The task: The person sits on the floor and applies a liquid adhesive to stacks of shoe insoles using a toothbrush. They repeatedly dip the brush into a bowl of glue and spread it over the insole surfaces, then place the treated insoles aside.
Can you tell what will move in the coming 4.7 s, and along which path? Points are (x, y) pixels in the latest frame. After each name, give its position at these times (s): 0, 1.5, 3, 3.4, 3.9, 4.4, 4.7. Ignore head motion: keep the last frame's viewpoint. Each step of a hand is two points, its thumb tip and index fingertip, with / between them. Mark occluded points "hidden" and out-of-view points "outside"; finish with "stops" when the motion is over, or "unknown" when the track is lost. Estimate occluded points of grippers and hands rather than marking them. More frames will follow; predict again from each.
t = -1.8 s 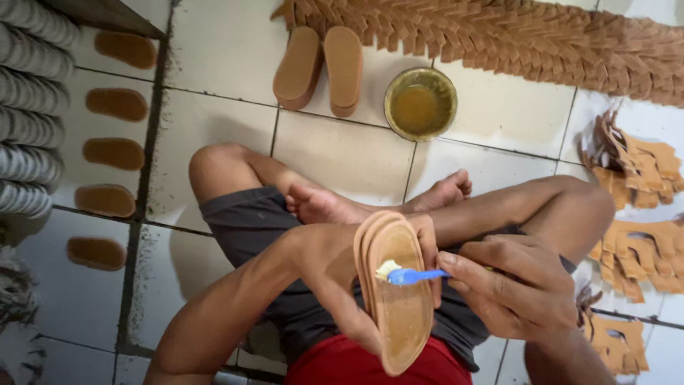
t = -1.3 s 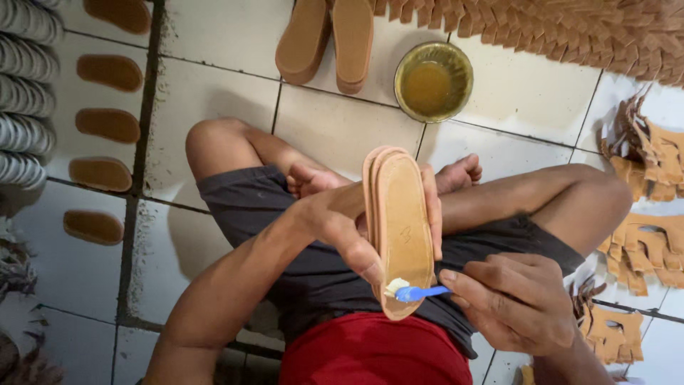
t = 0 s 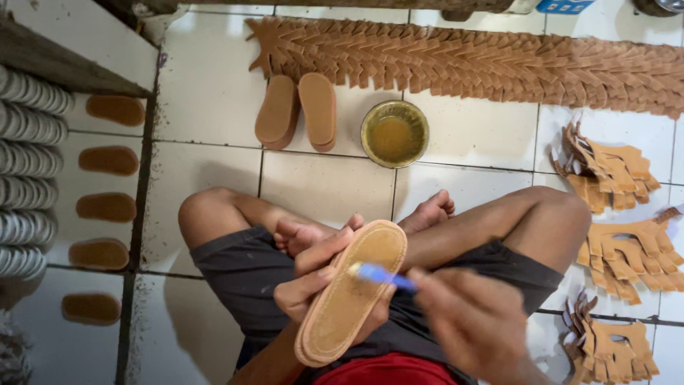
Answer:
blue toothbrush: (383, 276) hidden (424, 128) (458, 192) (388, 274) (411, 242) (377, 251)
tan insole: (353, 289) (51, 359) hidden (93, 338) stops
tan insole: hidden (60, 380) (292, 208) (359, 218) (368, 223) (349, 241) (368, 215)
left hand: (395, 263)/(343, 259) (75, 355)/(74, 351) (277, 232)/(304, 186) (330, 244)/(382, 193) (339, 249)/(391, 206) (363, 279)/(361, 212) (398, 222)/(347, 201)
right hand: (422, 287)/(420, 266) (292, 213)/(284, 213) (450, 143)/(443, 133) (492, 198)/(493, 187) (418, 270)/(407, 252) (441, 238)/(441, 222) (415, 247)/(412, 230)

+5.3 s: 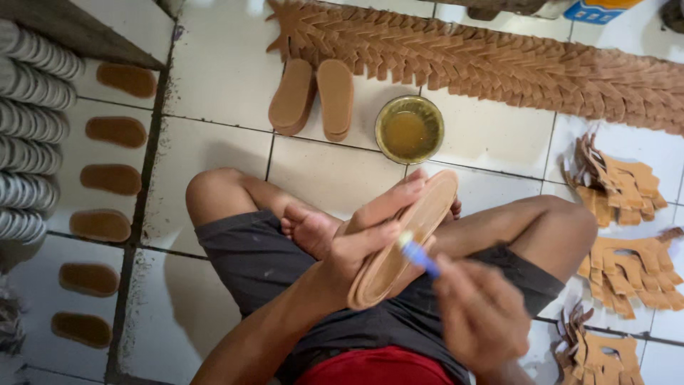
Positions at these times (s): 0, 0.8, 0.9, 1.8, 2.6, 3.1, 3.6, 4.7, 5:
blue toothbrush: (419, 256) (406, 314) (409, 323) (445, 260) (380, 299) (453, 196) hidden hidden hidden
tan insole: (406, 240) (386, 271) (388, 265) (364, 299) (367, 252) (248, 203) (46, 276) (60, 372) (60, 372)
left hand: (430, 245)/(393, 219) (363, 319)/(397, 258) (363, 310)/(399, 253) (407, 265)/(354, 273) (390, 248)/(373, 215) (278, 211)/(225, 181) (32, 302)/(24, 280) outside outside
right hand: (442, 275)/(447, 261) (437, 313)/(431, 292) (439, 317)/(435, 296) (476, 279)/(481, 258) (422, 310)/(415, 287) (469, 232)/(459, 219) (309, 206)/(308, 207) (300, 194)/(303, 200) (298, 197)/(291, 202)

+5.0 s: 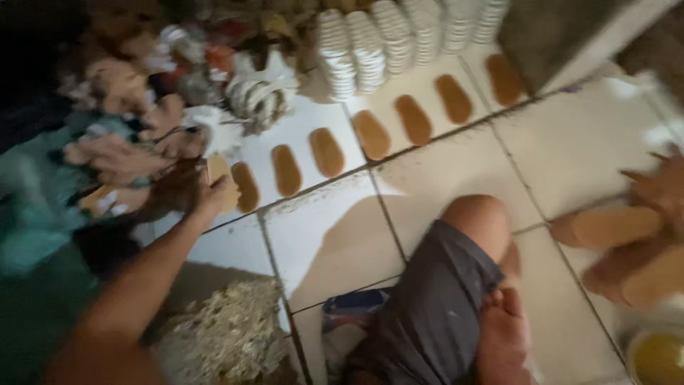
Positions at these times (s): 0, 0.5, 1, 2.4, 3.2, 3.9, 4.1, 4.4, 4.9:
tan insole: (221, 182) (498, 264) (611, 338) outside outside outside outside outside outside
left hand: (232, 174)/(228, 167) (493, 275)/(512, 252) (597, 319)/(637, 335) outside outside outside outside outside outside
right hand: (500, 296)/(489, 291) outside outside outside outside outside outside outside outside

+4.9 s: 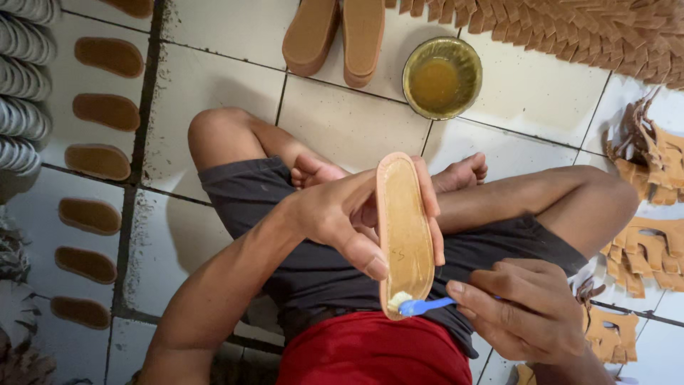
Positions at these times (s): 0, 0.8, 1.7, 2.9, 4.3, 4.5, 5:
blue toothbrush: (423, 306) (458, 240) (451, 195) (440, 178) hidden hidden hidden
tan insole: (405, 235) (368, 226) (372, 240) (325, 168) (83, 339) (79, 341) (70, 333)
left hand: (382, 274)/(425, 213) (407, 239)/(386, 157) (386, 251)/(356, 191) (362, 174)/(289, 161) (68, 347)/(69, 346) (72, 334)/(71, 352) (75, 324)/(32, 345)
right hand: (458, 295)/(460, 277) (491, 262)/(499, 234) (471, 230)/(486, 205) (462, 208)/(460, 182) (327, 133)/(333, 146) (330, 128)/(324, 134) (322, 107)/(316, 118)

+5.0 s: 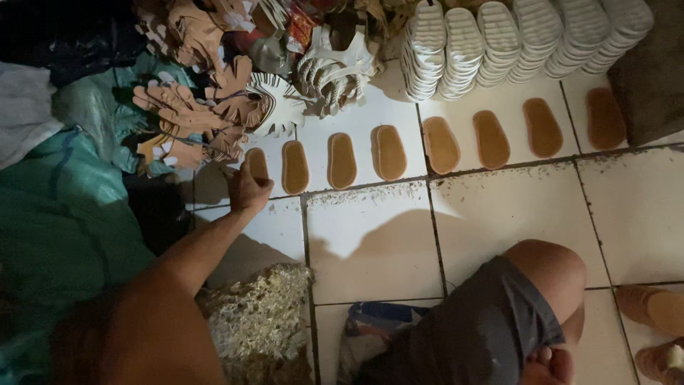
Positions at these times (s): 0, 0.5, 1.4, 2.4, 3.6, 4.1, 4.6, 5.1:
blue toothbrush: hidden hidden hidden (516, 267) hidden hidden outside outside
bundle of tan leather cutouts: (227, 144) (227, 144) (227, 144) (227, 144) (227, 144) (227, 144) (225, 124) (168, 128)
tan leather cutouts with white patches: (171, 153) (171, 153) (171, 153) (174, 149) (162, 70) hidden hidden hidden
left hand: (271, 181)/(246, 157) (246, 161)/(248, 139) (358, 120)/(349, 132) (259, 159)/(245, 155) outside outside (258, 126)/(234, 128) (179, 101)/(171, 120)
right hand: (574, 344)/(559, 341) (568, 348)/(553, 350) (557, 346)/(550, 356) (531, 308)/(527, 289) unknown

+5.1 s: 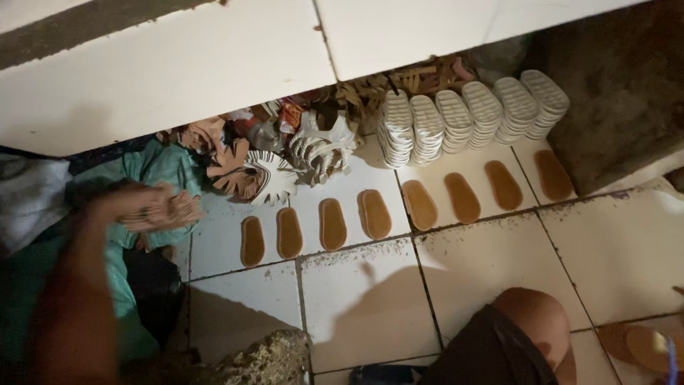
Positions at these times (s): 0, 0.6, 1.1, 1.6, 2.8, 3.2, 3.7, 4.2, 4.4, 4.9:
blue toothbrush: (673, 355) outside outside hidden outside outside outside outside outside outside
left hand: (177, 188)/(167, 205) (281, 10)/outside (271, 147)/(257, 147) (257, 188)/(249, 193) (509, 294)/(498, 287) outside outside outside outside outside
right hand: (571, 350)/(565, 344) (540, 362)/(532, 356) (534, 369)/(526, 366) (538, 365)/(530, 363) outside outside outside outside outside outside

